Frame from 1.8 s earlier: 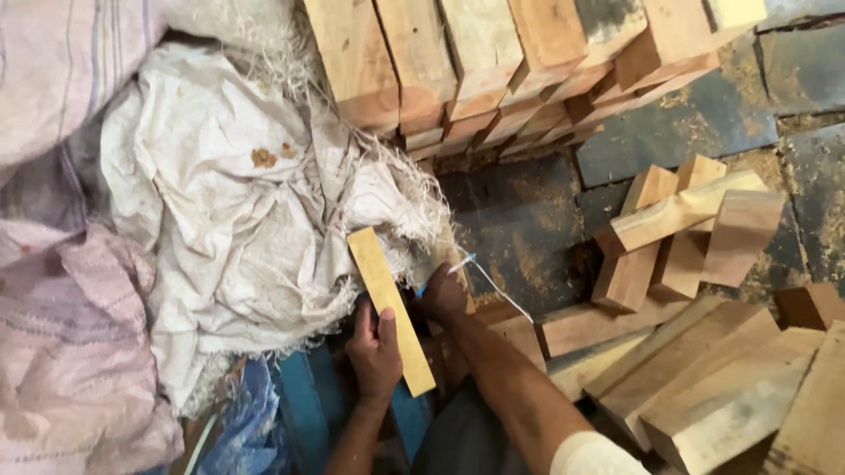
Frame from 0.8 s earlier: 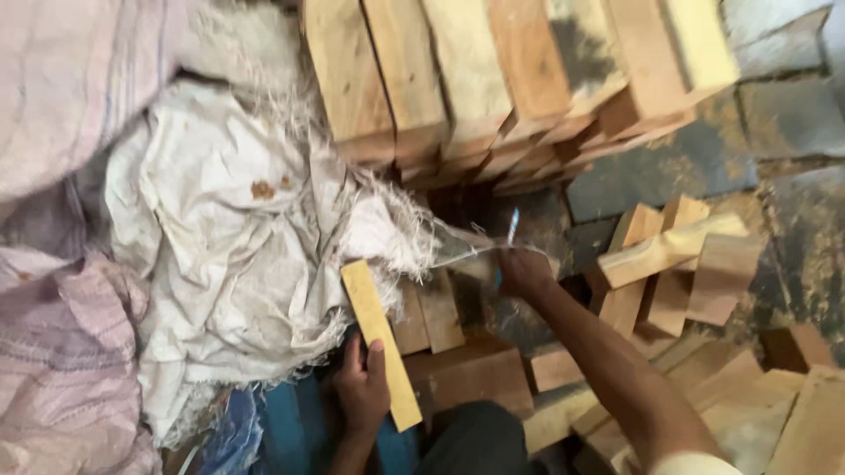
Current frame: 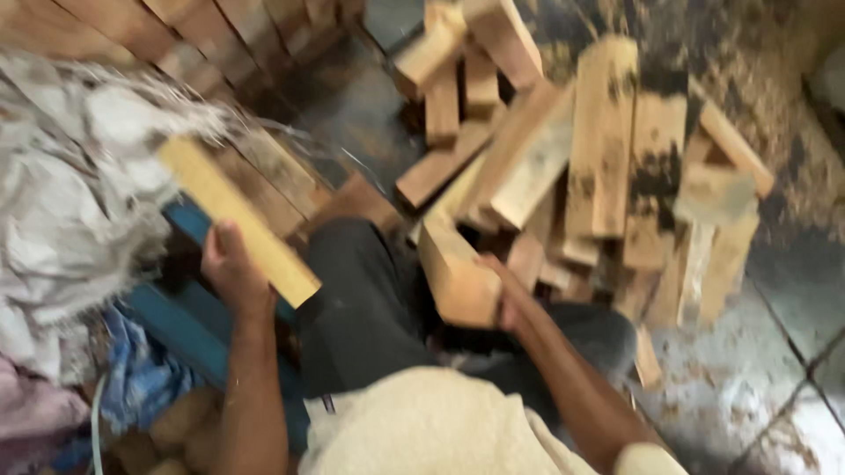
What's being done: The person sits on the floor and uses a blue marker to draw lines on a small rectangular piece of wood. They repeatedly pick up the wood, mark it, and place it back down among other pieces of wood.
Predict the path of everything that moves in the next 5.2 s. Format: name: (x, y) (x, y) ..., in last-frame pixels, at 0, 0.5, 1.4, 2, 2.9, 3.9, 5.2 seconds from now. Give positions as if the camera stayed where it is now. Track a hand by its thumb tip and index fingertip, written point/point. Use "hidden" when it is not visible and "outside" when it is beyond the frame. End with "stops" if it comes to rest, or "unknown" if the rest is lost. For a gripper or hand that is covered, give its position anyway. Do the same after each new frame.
yellow wooden straightedge: (240, 220) (467, 267) (488, 263) (487, 260) (488, 256) (486, 258) (497, 265)
blue and white marker: (423, 196) (497, 266) (557, 263) (544, 251) (533, 288) (528, 348) (524, 275)
wooden block with grey-stained side: (457, 273) (489, 253) (514, 269) (514, 269) (514, 269) (514, 269) (492, 257)
left hand: (227, 225)/(244, 225) (469, 258)/(469, 255) (494, 257)/(489, 249) (494, 254)/(486, 245) (496, 252)/(487, 242) (488, 255)/(482, 240) (505, 258)/(502, 246)
right hand: (480, 260)/(459, 275) (502, 241)/(471, 237) (555, 253)/(538, 241) (532, 246)/(525, 238) (520, 282)/(519, 271) (510, 340)/(506, 331) (496, 286)/(523, 255)

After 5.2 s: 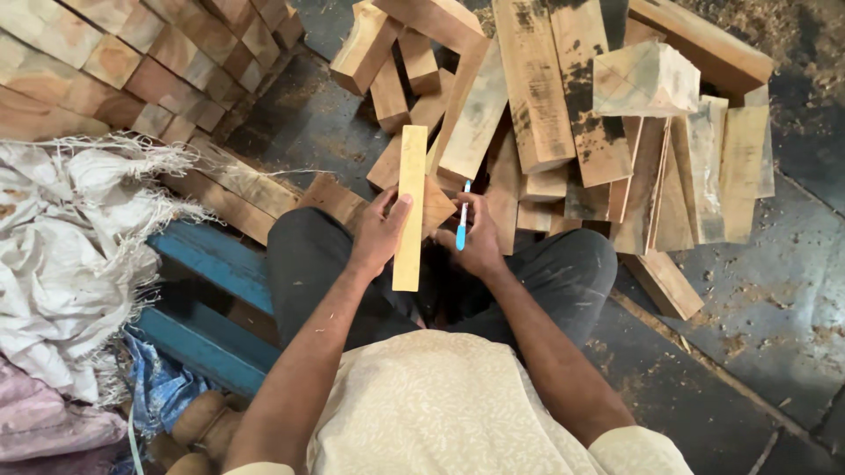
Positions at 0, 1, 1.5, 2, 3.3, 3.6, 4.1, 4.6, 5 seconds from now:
yellow wooden straightedge: (409, 208) (413, 205) (412, 207) (412, 207) (329, 204) (288, 223) (286, 226) (241, 217) (260, 200)
blue and white marker: (463, 216) (465, 190) (463, 190) (457, 199) (512, 266) (488, 208) (380, 257) (409, 232) (434, 211)
wooden block with grey-stained side: (434, 208) (430, 207) (430, 207) (430, 207) (430, 207) (430, 207) (430, 199) (510, 234) (390, 191)
left hand: (409, 198)/(414, 190) (412, 196)/(411, 191) (414, 200)/(411, 195) (414, 200)/(410, 194) (316, 196)/(332, 198) (271, 216)/(290, 222) (268, 221)/(287, 219) (218, 213)/(240, 208) (235, 193)/(257, 191)
right hand: (436, 234)/(459, 198) (446, 186)/(443, 178) (447, 187)/(444, 179) (442, 195)/(440, 184) (489, 262)/(486, 262) (466, 202)/(463, 196) (385, 262)/(376, 245) (446, 229)/(454, 216) (408, 241)/(427, 188)

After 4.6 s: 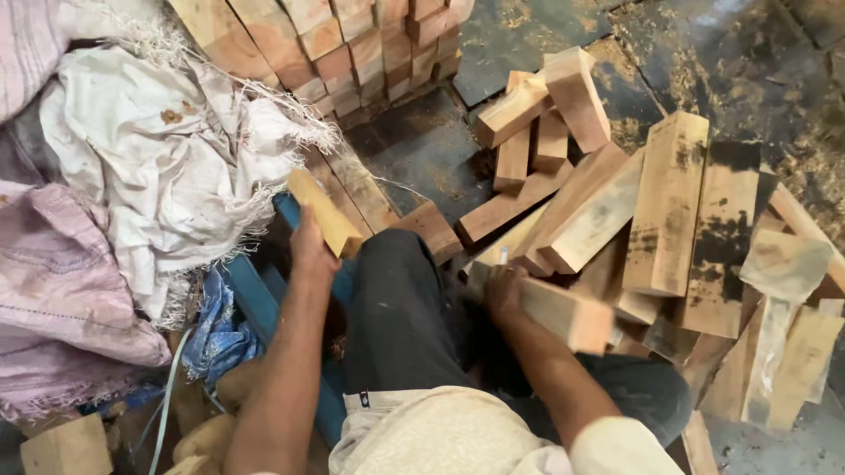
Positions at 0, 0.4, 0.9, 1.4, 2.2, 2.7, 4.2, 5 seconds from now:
yellow wooden straightedge: (325, 214) (370, 212) (458, 244) (505, 236) (503, 237) (506, 234) (447, 219) (502, 239)
blue and white marker: (490, 286) (520, 275) (509, 264) (515, 265) (566, 243) (565, 239) (529, 230) (526, 267)
wooden block with grey-stained side: (548, 307) (475, 239) (495, 240) (506, 243) (526, 246) (526, 246) (504, 239) (518, 247)
left hand: (308, 204)/(325, 205) (354, 199)/(368, 202) (455, 234)/(461, 235) (511, 231)/(507, 221) (512, 230)/(504, 220) (512, 229)/(503, 215) (446, 211)/(451, 208) (508, 230)/(500, 220)
right hand: (493, 284)/(504, 274) (484, 293)/(522, 252) (470, 263)/(523, 255) (470, 265)/(513, 249) (553, 230)/(547, 224) (551, 226)/(546, 221) (499, 250)/(535, 208) (491, 277)/(536, 247)

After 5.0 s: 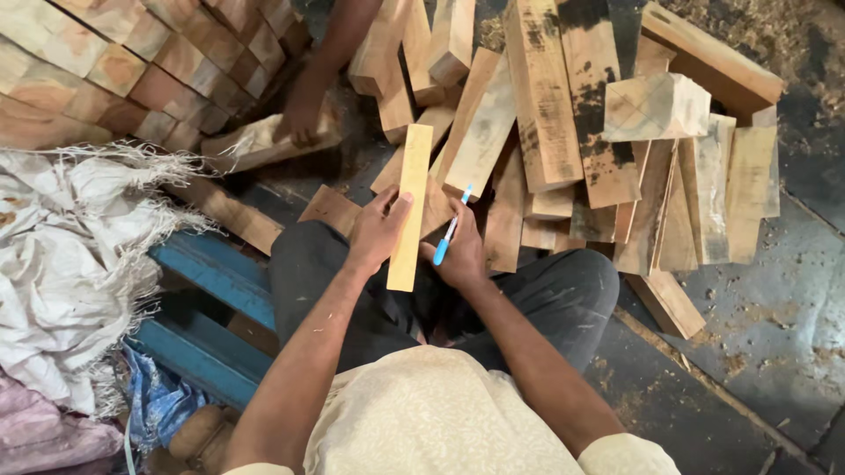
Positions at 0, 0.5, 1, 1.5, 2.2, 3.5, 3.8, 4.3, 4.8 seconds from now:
yellow wooden straightedge: (411, 207) (410, 207) (412, 202) (411, 201) (382, 198) (302, 227) (323, 232) (305, 230) (305, 232)
blue and white marker: (452, 226) (478, 190) (466, 185) (458, 221) (487, 187) (453, 236) (440, 236) (522, 130) (514, 88)
wooden block with grey-stained side: (437, 208) (435, 207) (435, 207) (435, 207) (435, 207) (433, 211) (410, 210) (499, 154) (502, 106)
left hand: (409, 197)/(407, 187) (413, 198)/(406, 190) (415, 194)/(407, 187) (413, 194)/(405, 183) (378, 193)/(385, 190) (284, 220)/(303, 208) (307, 223)/(324, 215) (289, 219)/(308, 215) (289, 221)/(306, 222)
right hand: (421, 246)/(456, 202) (459, 182)/(454, 175) (448, 179)/(445, 173) (435, 222)/(446, 234) (466, 172)/(463, 163) (407, 257)/(448, 213) (399, 261)/(435, 215) (473, 146)/(532, 122) (505, 98)/(516, 78)

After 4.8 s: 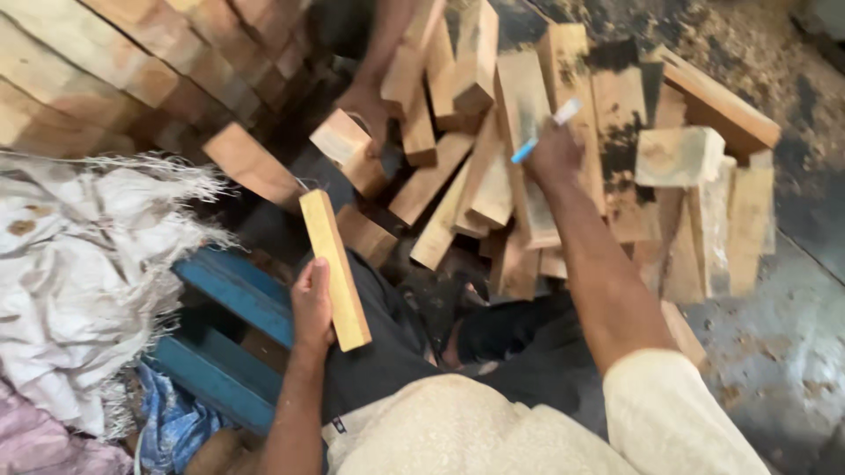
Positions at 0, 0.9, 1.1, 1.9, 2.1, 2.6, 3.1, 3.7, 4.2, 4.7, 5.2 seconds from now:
yellow wooden straightedge: (335, 270) (308, 275) (304, 273) (417, 272) (424, 261) (438, 253) stops
blue and white marker: (544, 132) (342, 130) (364, 128) (485, 255) (486, 252) (480, 260) (521, 249) (496, 232) (490, 230) (488, 230) (486, 236)
reddish-tan wooden block: (349, 150) (323, 154) (336, 147) (461, 256) (457, 248) stops
left hand: (320, 260)/(335, 259) (285, 271)/(307, 265) (283, 269)/(304, 262) (410, 268)/(419, 258) (420, 257)/(426, 248) (439, 248)/(442, 238) (439, 246)/(441, 233) stops
right hand: (534, 140)/(547, 122) (322, 160)/(343, 123) (341, 154)/(361, 104) (444, 278)/(485, 232) (445, 278)/(484, 231) (454, 283)/(471, 239) (507, 242)/(498, 228) (482, 225)/(477, 216) (475, 225)/(471, 216) (473, 224)/(468, 216) (469, 234)/(466, 225)

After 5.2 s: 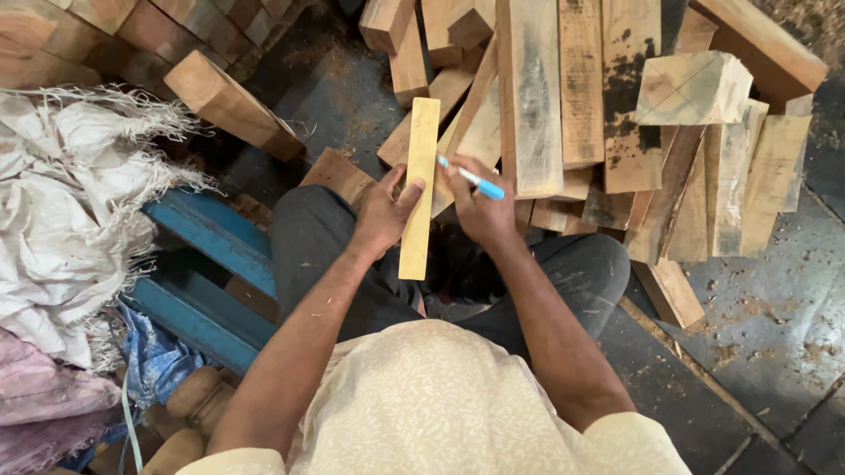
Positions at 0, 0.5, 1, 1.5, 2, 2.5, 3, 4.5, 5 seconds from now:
yellow wooden straightedge: (419, 189) (381, 186) (385, 192) (415, 189) (414, 185) (415, 186) (419, 182) (299, 174) (352, 173)
blue and white marker: (471, 178) (449, 191) (456, 198) (505, 199) (481, 175) (476, 177) (432, 287) (415, 175) (427, 186)
reddish-tan wooden block: (442, 189) (425, 191) (426, 182) (439, 192) (439, 192) (439, 192) (439, 192) (373, 152) (402, 165)
left hand: (422, 182)/(419, 168) (375, 177)/(386, 171) (379, 183)/(390, 172) (416, 179)/(423, 166) (414, 178)/(416, 164) (416, 178)/(417, 164) (420, 174)/(410, 155) (279, 173)/(299, 152) (335, 166)/(354, 148)
right hand: (453, 175)/(452, 165) (452, 221)/(438, 175) (418, 222)/(459, 172) (486, 190)/(485, 176) (463, 166)/(459, 159) (459, 167)/(456, 160) (417, 290)/(417, 289) (366, 205)/(410, 152) (374, 210)/(414, 165)

